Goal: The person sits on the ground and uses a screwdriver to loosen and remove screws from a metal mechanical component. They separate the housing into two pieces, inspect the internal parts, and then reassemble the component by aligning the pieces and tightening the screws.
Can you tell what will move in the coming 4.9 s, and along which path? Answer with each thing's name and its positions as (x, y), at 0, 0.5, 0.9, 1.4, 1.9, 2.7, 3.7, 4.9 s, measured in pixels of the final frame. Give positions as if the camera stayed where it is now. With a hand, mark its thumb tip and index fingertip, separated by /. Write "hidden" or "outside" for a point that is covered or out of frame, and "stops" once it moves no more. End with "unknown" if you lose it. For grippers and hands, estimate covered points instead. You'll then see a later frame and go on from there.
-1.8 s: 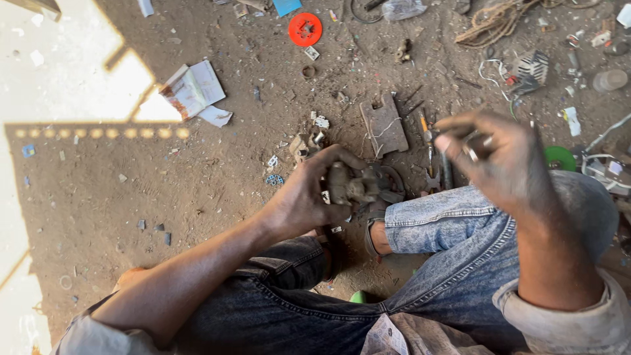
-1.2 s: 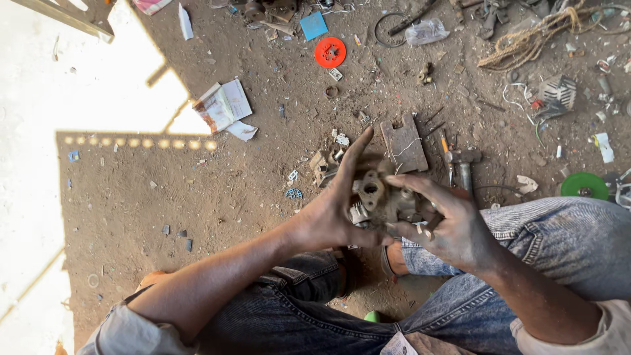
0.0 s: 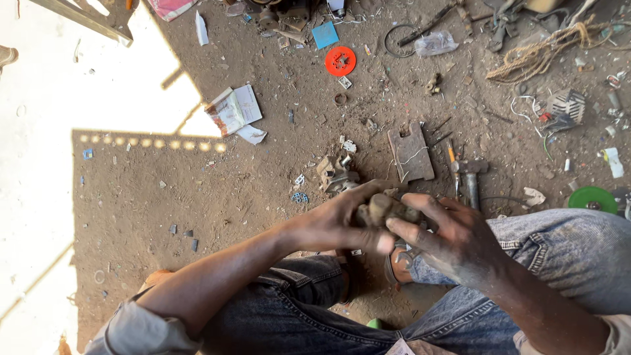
grimy metal pump housing: (386, 213) (369, 206) (370, 212) (385, 215) (390, 222) (395, 227) (396, 231) (396, 221)
small steel spanner: (429, 230) (426, 208) (419, 213) (422, 222) (431, 218) (448, 216) (449, 216) (445, 213)
left hand: (383, 252)/(397, 195) (381, 241)/(381, 190) (372, 235)/(378, 184) (388, 244)/(393, 182) (390, 244)/(391, 203) (394, 234)/(399, 210) (394, 220)/(389, 226) (387, 242)/(406, 194)
right hand: (401, 240)/(394, 221) (424, 221)/(419, 204) (414, 226)/(414, 208) (400, 233)/(404, 212) (412, 232)/(409, 210) (421, 234)/(420, 213) (424, 228)/(421, 207) (423, 229)/(425, 205)

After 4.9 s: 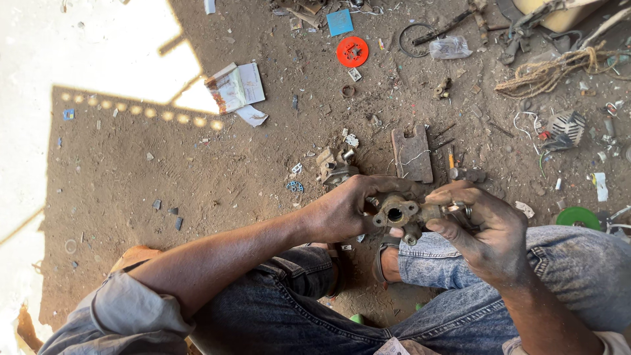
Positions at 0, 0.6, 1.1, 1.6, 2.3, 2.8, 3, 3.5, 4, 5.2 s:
grimy metal pump housing: (406, 215) (412, 222) (424, 238) (424, 209) (420, 198) (392, 186) (394, 186) (391, 198) (389, 203) (382, 189)
small steel spanner: (457, 211) (467, 218) (489, 235) (490, 245) (473, 247) (469, 237) (464, 223) (425, 214) (420, 216) (406, 198)
left hand: (396, 236)/(419, 189) (403, 251)/(425, 187) (408, 267)/(435, 216) (403, 238)/(425, 194) (397, 227)/(411, 171) (397, 221)/(391, 177) (392, 218)/(385, 172) (390, 232)/(387, 174) (392, 238)/(392, 169) (393, 220)/(382, 168)
right hand: (433, 226)/(438, 201) (438, 231)/(447, 208) (454, 254)/(467, 222) (453, 226)/(471, 220) (445, 230)/(448, 227) (457, 234)/(459, 222) (459, 219)/(455, 208) (429, 215)/(425, 204) (425, 220)/(430, 214) (406, 201)/(409, 203)

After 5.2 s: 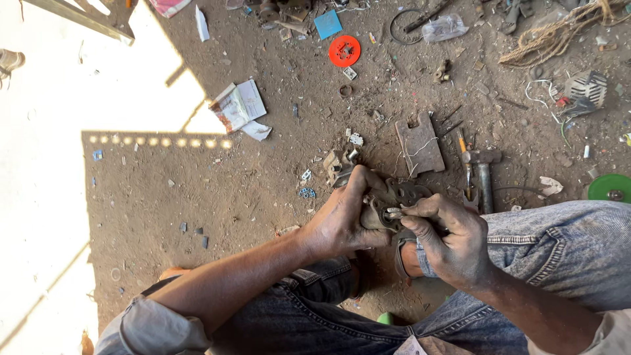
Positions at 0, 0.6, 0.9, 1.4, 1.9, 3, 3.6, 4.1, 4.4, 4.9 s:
grimy metal pump housing: (381, 209) (377, 203) (373, 206) (383, 213) (384, 212) (379, 212) (385, 209) (381, 211) (383, 225) (383, 224)
small steel spanner: (408, 214) (441, 216) (441, 217) (413, 233) (408, 231) (441, 210) (427, 213) (425, 218) (419, 222) (440, 199)
left hand: (396, 240)/(378, 188) (387, 239)/(389, 170) (388, 240)/(387, 174) (394, 243)/(394, 184) (391, 235)/(393, 181) (388, 242)/(391, 172) (385, 240)/(392, 181) (371, 183)/(398, 186) (361, 168)/(405, 197) (372, 176)/(397, 212)
right hand: (408, 217)/(411, 219) (439, 224)/(440, 212) (440, 225)/(441, 212) (417, 235)/(416, 222) (412, 241)/(410, 232) (423, 223)/(425, 201) (404, 229)/(409, 207) (408, 232)/(408, 207) (399, 235)/(403, 218) (429, 204)/(426, 207)

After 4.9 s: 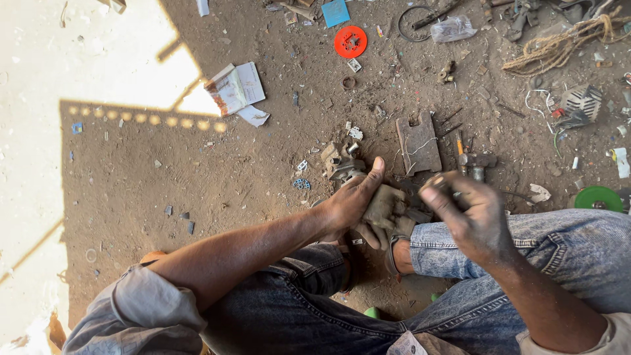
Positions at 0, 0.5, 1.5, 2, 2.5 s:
small steel spanner: (446, 188) (435, 212) hidden hidden hidden
left hand: (379, 161)/(401, 200) (375, 150)/(391, 191) (305, 139)/(301, 132) (317, 130)/(315, 123) (297, 173)/(291, 154)
right hand: (434, 193)/(431, 195) (407, 225)/(407, 190) (621, 280)/(617, 285) (616, 329)/(610, 332) (489, 206)/(486, 206)

